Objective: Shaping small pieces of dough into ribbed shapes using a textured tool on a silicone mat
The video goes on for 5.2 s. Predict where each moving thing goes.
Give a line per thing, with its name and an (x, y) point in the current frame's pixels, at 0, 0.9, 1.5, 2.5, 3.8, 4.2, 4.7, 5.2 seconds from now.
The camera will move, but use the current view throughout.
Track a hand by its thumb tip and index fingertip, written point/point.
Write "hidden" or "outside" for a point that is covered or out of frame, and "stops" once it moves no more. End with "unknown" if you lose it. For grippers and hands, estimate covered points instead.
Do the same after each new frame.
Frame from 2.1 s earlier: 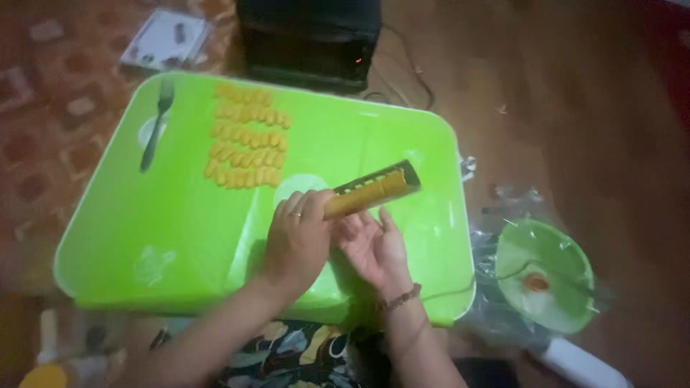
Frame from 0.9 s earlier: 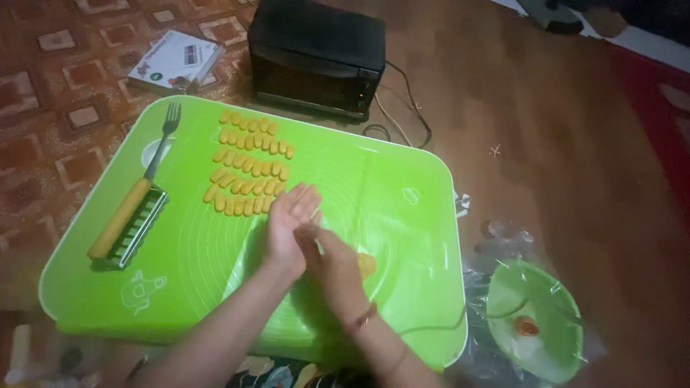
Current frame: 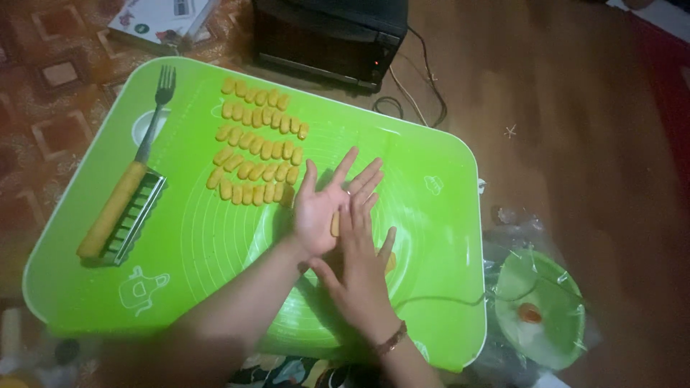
small oblong yellow dough piece: (335, 223) (332, 218) (330, 215) (372, 174) stops
small oblong yellow dough piece: (350, 266) (350, 266) (350, 266) (350, 266) hidden hidden (375, 251) (327, 220)
left hand: (306, 161)/(358, 148) (322, 177)/(350, 140) (286, 153)/(342, 130) (305, 156)/(328, 133) (324, 159)/(353, 149) (328, 161)/(356, 153) (331, 161)/(363, 158) (301, 152)/(350, 145)
right hand: (309, 257)/(343, 201) (332, 220)/(353, 198) (307, 237)/(364, 209) (369, 174)/(396, 156) (348, 258)/(359, 250) (350, 277)/(347, 264) (359, 240)/(361, 224) (315, 237)/(341, 197)

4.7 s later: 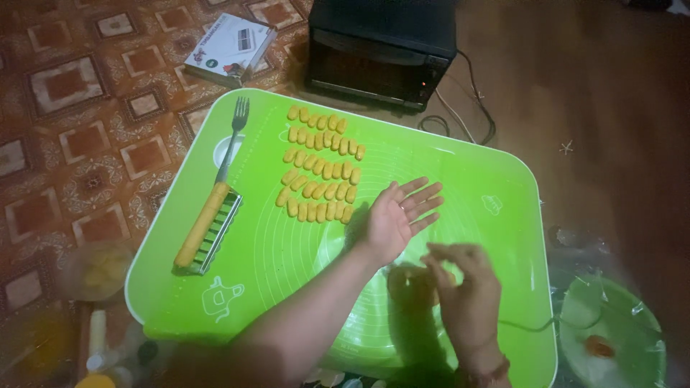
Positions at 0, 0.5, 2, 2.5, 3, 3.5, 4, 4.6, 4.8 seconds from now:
small oblong yellow dough piece: (443, 274) (391, 239) (396, 249) (394, 247) (400, 249) (414, 246) (452, 201) stops
left hand: (395, 182)/(426, 180) (366, 174)/(413, 167) (372, 176)/(429, 167) (369, 173)/(427, 163) (372, 178)/(426, 164) (370, 176)/(425, 167) (358, 174)/(403, 164) stops
right hand: (426, 261)/(428, 245) (382, 257)/(410, 219) (383, 273)/(424, 226) (374, 274)/(415, 231) (383, 264)/(408, 234) (401, 246)/(419, 226) (442, 200)/(455, 183) (450, 204)/(449, 196) (455, 209)/(455, 200)

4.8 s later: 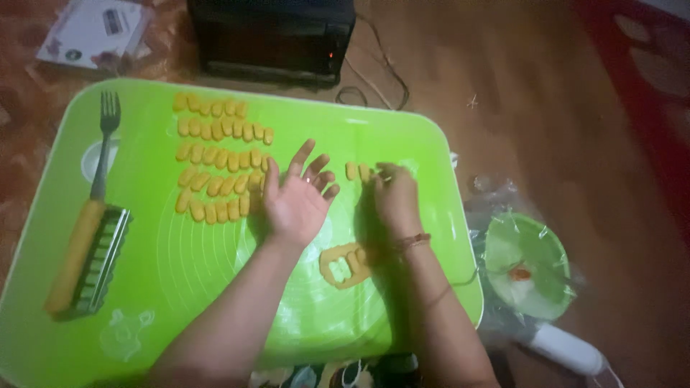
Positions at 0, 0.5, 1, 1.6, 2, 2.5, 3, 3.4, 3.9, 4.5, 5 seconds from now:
small oblong yellow dough piece: (353, 262) hidden hidden hidden (359, 239) (318, 220) (319, 222) (320, 223) (317, 229) (367, 199) hidden
left hand: (266, 158)/(310, 143) (267, 156)/(311, 142) (278, 155)/(316, 145) (282, 155)/(320, 146) (288, 156)/(329, 147) (276, 155)/(334, 137) (300, 165)/(347, 142) (282, 158)/(345, 142) (277, 161)/(341, 143) (344, 176)/(372, 181) (385, 219)/(386, 216)
right hand: (376, 176)/(375, 167) (346, 270)/(354, 261) (353, 262)/(358, 246) (352, 276)/(350, 262) (352, 251)/(355, 227) (342, 193)/(337, 180) (262, 232)/(280, 156) (306, 162)/(344, 138) (331, 244)/(318, 213) (368, 207)/(372, 189) (365, 227)/(372, 202)

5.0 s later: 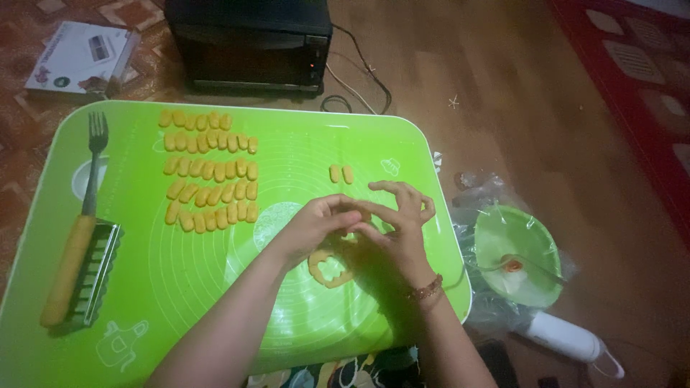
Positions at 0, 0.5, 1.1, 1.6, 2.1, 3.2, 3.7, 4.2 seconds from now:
small oblong yellow dough piece: hidden hidden (361, 218) (366, 216) (364, 220) (353, 216) (363, 204) (370, 166)
left hand: (365, 216)/(368, 214) (363, 228)/(371, 232) (360, 211)/(371, 233) (364, 214)/(377, 229) (364, 216)/(375, 231) (353, 205)/(365, 215) (351, 203)/(361, 196) (327, 183)/(338, 177)
right hand: (350, 227)/(355, 203) (345, 238)/(347, 214) (348, 227)/(353, 208) (357, 221)/(361, 206) (356, 226)/(359, 205) (344, 230)/(354, 199) (350, 222)/(365, 193) (362, 168)/(371, 167)

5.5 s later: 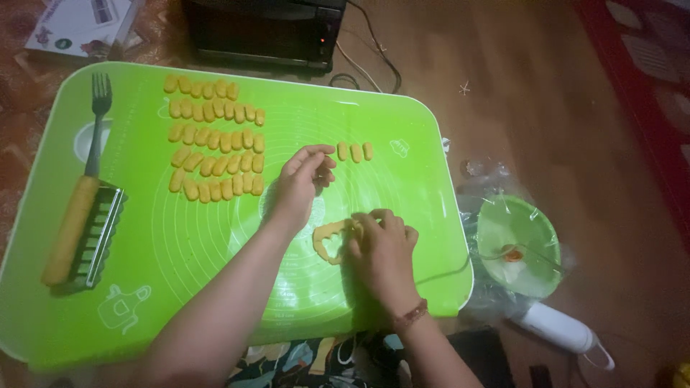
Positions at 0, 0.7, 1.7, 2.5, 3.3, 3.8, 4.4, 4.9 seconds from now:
small oblong yellow dough piece: hidden (369, 190) (369, 203) (366, 209) (385, 151) (379, 150) stops
left hand: (320, 156)/(333, 153) (356, 180)/(368, 177) (367, 202)/(369, 171) (369, 198)/(368, 170) (326, 156)/(339, 153) (316, 152)/(333, 148) stops
right hand: (354, 238)/(355, 223) (372, 193)/(374, 192) (351, 206)/(347, 192) (359, 207)/(353, 181) (383, 148)/(390, 148) (389, 180)/(387, 177) (351, 232)/(360, 215) (361, 238)/(352, 231)

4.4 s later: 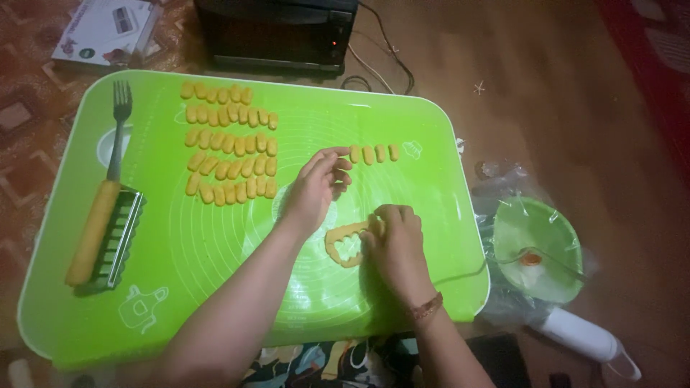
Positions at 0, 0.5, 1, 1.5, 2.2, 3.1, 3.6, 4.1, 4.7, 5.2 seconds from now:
small oblong yellow dough piece: hidden hidden (382, 238) (376, 197) hidden (407, 151) stops
left hand: (334, 156)/(349, 153) (332, 156)/(349, 154) (332, 157)/(348, 154) (367, 175)/(369, 169) (388, 204)/(387, 180) (339, 159)/(355, 159) (337, 157)/(350, 158) (342, 159)/(357, 161) (350, 164)/(364, 164) (360, 172)/(364, 167)
right hand: (365, 234)/(374, 218) (375, 241)/(366, 234) (374, 236)/(377, 235) (374, 204)/(389, 182) (372, 208)/(386, 180) (415, 174)/(417, 169) (375, 236)/(375, 230) (385, 232)/(381, 234) (395, 217)/(398, 212) (375, 221)/(375, 215)

